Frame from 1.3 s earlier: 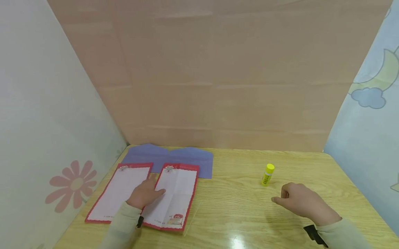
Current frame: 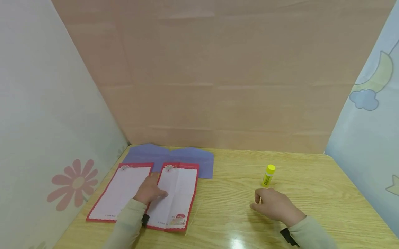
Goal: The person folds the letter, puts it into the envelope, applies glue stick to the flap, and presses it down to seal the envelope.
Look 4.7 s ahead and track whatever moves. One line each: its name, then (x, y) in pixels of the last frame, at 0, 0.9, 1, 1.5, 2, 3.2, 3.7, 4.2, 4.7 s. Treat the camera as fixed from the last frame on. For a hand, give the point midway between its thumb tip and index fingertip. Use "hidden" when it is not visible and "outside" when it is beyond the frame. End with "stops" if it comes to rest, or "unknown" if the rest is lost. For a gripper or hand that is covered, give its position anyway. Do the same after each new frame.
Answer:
red-bordered white letter paper: (175, 195) (209, 190) (213, 190) (219, 187) (221, 187) (222, 197) (224, 195) (223, 192) (221, 193)
left hand: (163, 187) (191, 188) (195, 187) (199, 187) (198, 184) (201, 183) (204, 185) (211, 184) (219, 183)
right hand: (259, 210) (239, 191) (238, 186) (243, 181) (244, 178) (245, 180) (243, 178) (236, 182) (225, 186)

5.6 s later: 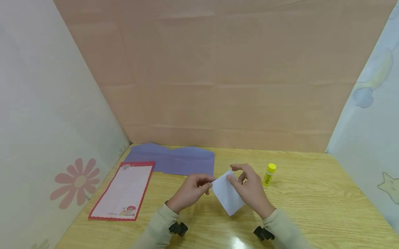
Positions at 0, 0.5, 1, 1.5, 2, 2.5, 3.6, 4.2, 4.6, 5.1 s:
red-bordered white letter paper: (228, 193) (229, 197) (227, 199) (225, 203) (225, 204) (222, 201) (216, 198) (214, 195) (216, 190) (221, 196)
left hand: (219, 185) (220, 189) (221, 188) (224, 186) (222, 186) (217, 184) (210, 179) (208, 179) (207, 181) (211, 185)
right hand: (232, 175) (233, 178) (228, 181) (222, 188) (226, 191) (227, 192) (232, 194) (234, 194) (237, 190) (233, 190)

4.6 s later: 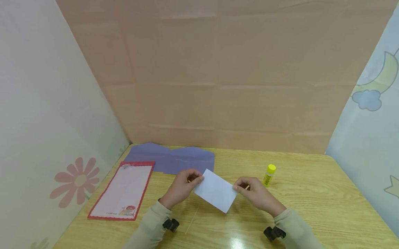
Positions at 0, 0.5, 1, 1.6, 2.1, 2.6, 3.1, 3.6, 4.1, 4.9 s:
red-bordered white letter paper: (216, 191) (221, 197) (227, 204) (231, 208) (234, 210) (236, 205) (234, 199) (233, 184) (230, 169) (219, 178)
purple envelope: (190, 160) (190, 160) (191, 162) (193, 164) (201, 177) (208, 189) (209, 190) (211, 191) (215, 193) (221, 197)
left hand: (206, 181) (211, 185) (198, 179) (194, 182) (202, 198) (209, 214) (203, 200) (203, 199) (205, 199) (209, 199)
right hand: (236, 191) (232, 190) (237, 196) (244, 204) (246, 204) (248, 199) (247, 196) (248, 186) (246, 175) (235, 182)

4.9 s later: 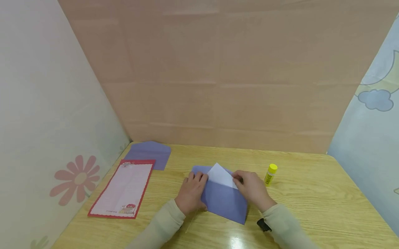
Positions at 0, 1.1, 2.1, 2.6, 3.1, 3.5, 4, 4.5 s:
red-bordered white letter paper: (220, 177) (233, 161) hidden hidden hidden hidden hidden hidden
purple envelope: (222, 196) (224, 173) (225, 173) (226, 174) (226, 179) (226, 184) (226, 190) (228, 191)
left hand: (210, 198) (208, 183) (210, 181) (210, 180) (209, 179) (210, 181) (211, 185) (216, 207)
right hand: (236, 181) (244, 176) (237, 178) (237, 179) (235, 183) (235, 183) (235, 188) (234, 192)

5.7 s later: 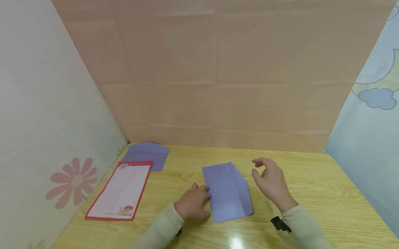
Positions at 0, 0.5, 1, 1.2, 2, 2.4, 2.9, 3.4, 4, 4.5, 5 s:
purple envelope: (227, 192) (225, 192) (219, 188) (218, 188) (221, 186) stops
yellow glue stick: (267, 177) (267, 177) (267, 177) (267, 177) (254, 177) (241, 185) (227, 189) (225, 187) (225, 188) (230, 188) (230, 189)
yellow glue stick cap: (270, 167) (270, 167) (270, 167) (270, 167) (254, 165) (237, 171) (220, 175) (218, 174) (214, 173) (196, 178) (183, 182)
left hand: (213, 208) (212, 212) (211, 220) (214, 222) (233, 220) (232, 187) (227, 179) (226, 178) (222, 177) (202, 181) (185, 187)
right hand: (258, 168) (274, 168) (272, 178) (271, 178) (255, 179) (240, 186) (226, 193) (225, 192) (226, 194) (228, 190) (230, 187)

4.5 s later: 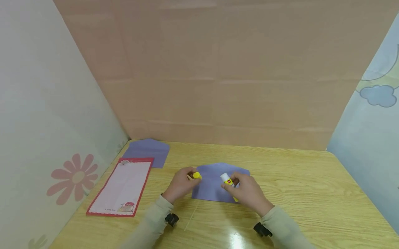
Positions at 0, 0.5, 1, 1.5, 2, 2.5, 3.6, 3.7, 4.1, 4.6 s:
purple envelope: (221, 183) (221, 183) (221, 183) (230, 183) (235, 182) (235, 181) (230, 182) stops
yellow glue stick: (231, 187) (231, 187) (231, 179) (220, 170) (203, 171) (207, 174) (238, 173) (240, 173) (249, 171) (253, 170)
yellow glue stick cap: (197, 176) (184, 180) stops
left hand: (203, 179) (186, 184) (207, 201) (219, 210) stops
right hand: (228, 188) (230, 186) (230, 182) (220, 174) (203, 175) (206, 178) (239, 177) (242, 177) (251, 174) (256, 174)

